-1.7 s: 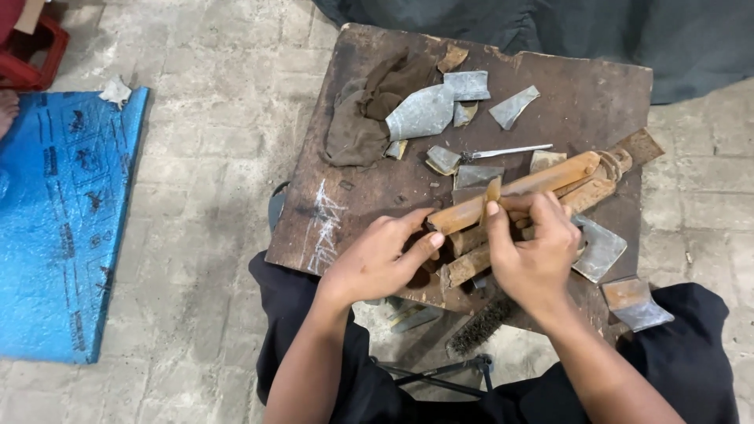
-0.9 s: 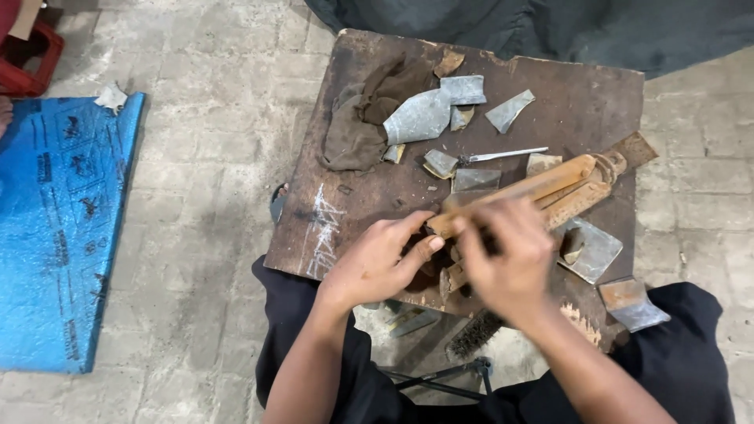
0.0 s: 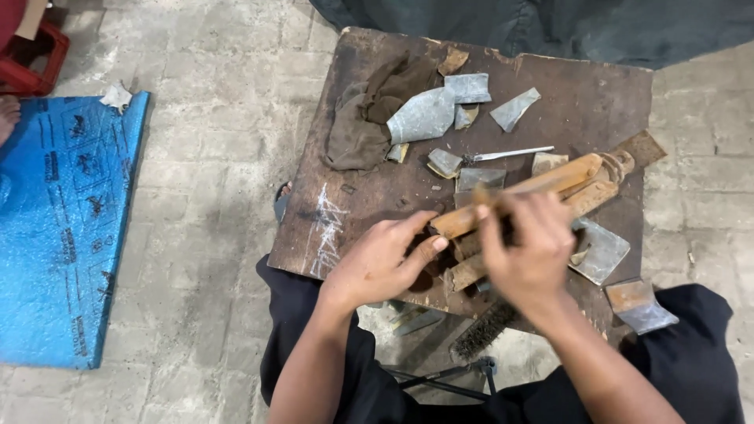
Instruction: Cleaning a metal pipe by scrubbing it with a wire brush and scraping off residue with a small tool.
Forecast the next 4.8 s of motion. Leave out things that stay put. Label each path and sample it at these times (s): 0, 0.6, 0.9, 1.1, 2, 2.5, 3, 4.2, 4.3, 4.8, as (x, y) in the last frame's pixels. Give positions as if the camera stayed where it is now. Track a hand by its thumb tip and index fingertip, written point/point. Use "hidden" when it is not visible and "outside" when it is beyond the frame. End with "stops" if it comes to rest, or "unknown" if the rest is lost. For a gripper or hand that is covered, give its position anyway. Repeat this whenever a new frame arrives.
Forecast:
small brownish scraper shard: (481, 197) (454, 221) (452, 220) (493, 194) (453, 223) (487, 197) (454, 225) (489, 197) (480, 208) (462, 215)
right hand: (482, 207)/(489, 209) (465, 222)/(472, 223) (465, 222)/(470, 223) (490, 205)/(497, 206) (460, 223)/(466, 225) (483, 208)/(489, 210) (464, 226)/(471, 225) (490, 209)/(494, 210) (477, 215)/(480, 216) (472, 215)/(477, 217)

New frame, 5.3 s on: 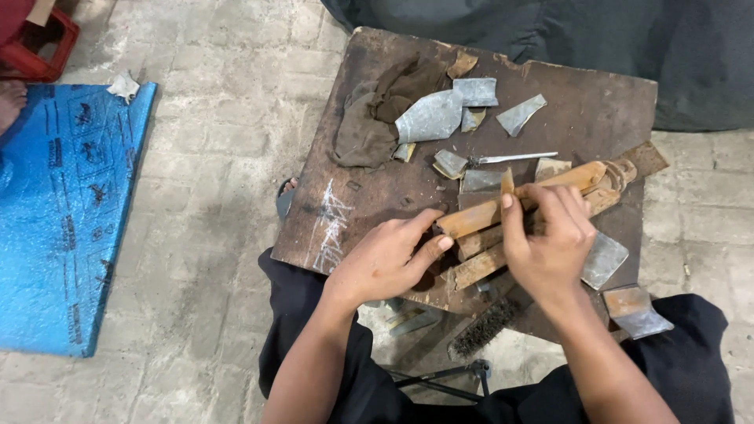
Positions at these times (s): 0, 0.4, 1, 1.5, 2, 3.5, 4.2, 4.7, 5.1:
rusty metal pipe assembly: (531, 203) (533, 206) (531, 206) (534, 204) (543, 222) (540, 234) (543, 232) (537, 214) (536, 215)
small brownish scraper shard: (508, 185) (539, 172) (480, 194) (511, 178) (486, 206) (539, 200) (491, 228) (472, 230) (515, 205)
left hand: (443, 239)/(441, 224) (443, 243)/(440, 220) (441, 248)/(442, 228) (447, 242)/(443, 231) (465, 266)/(452, 248) (470, 289)/(456, 257) (471, 290)/(459, 257) (464, 255)/(449, 236) (464, 253)/(450, 235)
right hand: (502, 197)/(509, 200) (533, 183)/(540, 185) (489, 199)/(493, 199) (510, 190)/(511, 187) (499, 209)/(498, 210) (537, 211)/(543, 211) (500, 232)/(505, 234) (484, 236)/(487, 232) (520, 210)/(522, 209)

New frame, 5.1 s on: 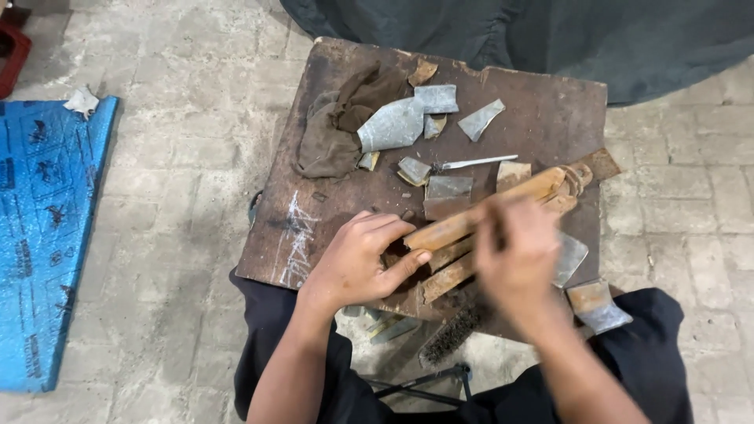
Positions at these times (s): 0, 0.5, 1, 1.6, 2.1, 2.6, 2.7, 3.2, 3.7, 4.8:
small brownish scraper shard: (478, 206) (501, 195) (515, 185) (505, 189) (510, 191) (508, 187) (510, 187) (516, 181) (488, 191) (519, 181)
left hand: (427, 256)/(415, 239) (422, 253)/(414, 237) (420, 248)/(413, 237) (419, 246)/(412, 235) (418, 248)/(412, 237) (421, 243)/(415, 235) (420, 243)/(414, 234) stops
right hand: (484, 211)/(485, 210) (505, 203)/(509, 204) (517, 191)/(524, 192) (512, 192)/(521, 194) (508, 199)/(513, 200) (512, 191)/(520, 195) (508, 192)/(516, 196) (513, 188)/(518, 192) (496, 196)/(503, 205) (517, 189)/(525, 202)

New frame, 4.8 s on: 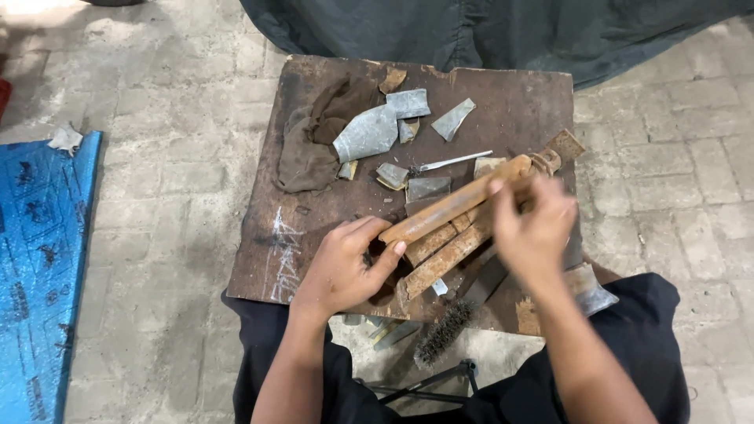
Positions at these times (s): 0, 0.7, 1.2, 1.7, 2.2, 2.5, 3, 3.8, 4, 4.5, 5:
small brownish scraper shard: (497, 178) (518, 163) (486, 178) (484, 185) (511, 161) (503, 163) (504, 161) (435, 196) (400, 227) (427, 202) (404, 230)
left hand: (397, 244)/(395, 239) (399, 244)/(395, 238) (397, 243)/(395, 238) (397, 246)/(395, 237) (398, 245)/(397, 237) (400, 245)/(396, 236) (395, 244)/(397, 239) (386, 251)/(385, 245) (389, 249)/(387, 244) (387, 252)/(384, 244) (386, 258)/(385, 242)
right hand: (497, 186)/(505, 198) (508, 176)/(517, 191) (484, 190)/(492, 205) (490, 189)/(499, 203) (500, 176)/(509, 186) (499, 175)/(509, 184) (494, 176)/(504, 187) (431, 211)/(442, 224) (407, 228)/(415, 238) (420, 215)/(431, 227) (407, 230)/(416, 243)

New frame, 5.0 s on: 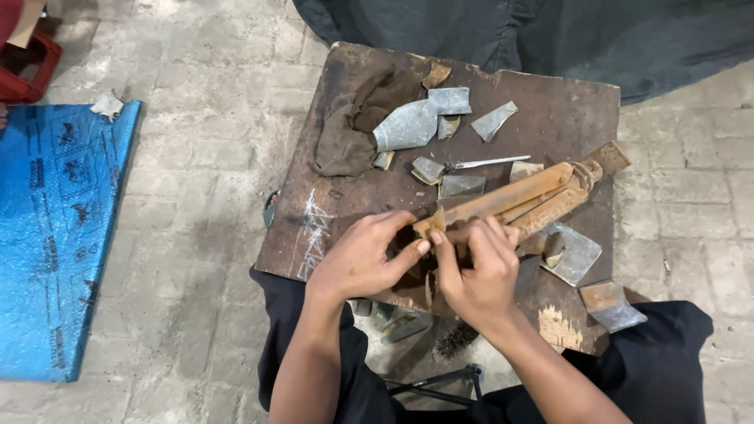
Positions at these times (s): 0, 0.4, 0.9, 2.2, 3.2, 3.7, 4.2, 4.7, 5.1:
small brownish scraper shard: (438, 221) (447, 214) (450, 208) (431, 221) (425, 208) (426, 202) (429, 199) (436, 202) (433, 197)
right hand: (441, 222)/(449, 236) (450, 215)/(459, 230) (448, 214)/(456, 229) (435, 219)/(447, 221) (434, 212)/(442, 220) (426, 208)/(443, 221) (427, 206)/(446, 222) (430, 210)/(449, 227) (431, 204)/(446, 218)

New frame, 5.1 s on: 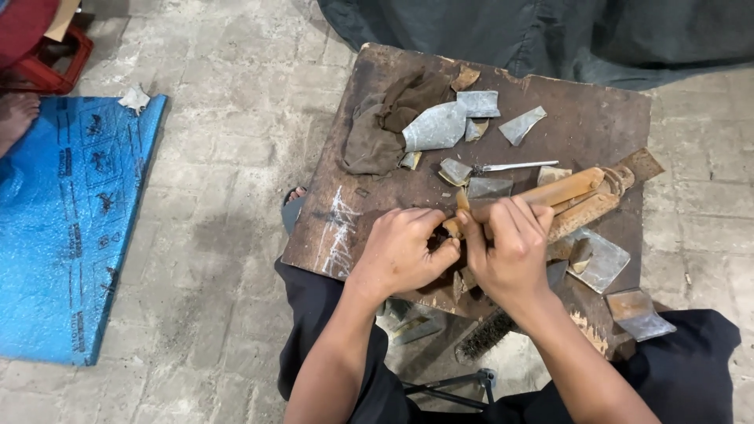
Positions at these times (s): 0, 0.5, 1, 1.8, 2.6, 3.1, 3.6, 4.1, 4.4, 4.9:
small brownish scraper shard: (462, 200) (470, 203) (468, 214) (469, 211) (471, 197) (468, 203) (465, 203) (471, 216) (461, 198) (472, 199)
right hand: (460, 208)/(475, 222) (465, 213)/(480, 227) (462, 219)/(477, 232) (461, 217)/(477, 231) (470, 203)/(483, 219) (466, 210)/(480, 224) (463, 211)/(477, 226) (467, 222)/(481, 235) (463, 207)/(476, 221) (472, 207)/(483, 220)

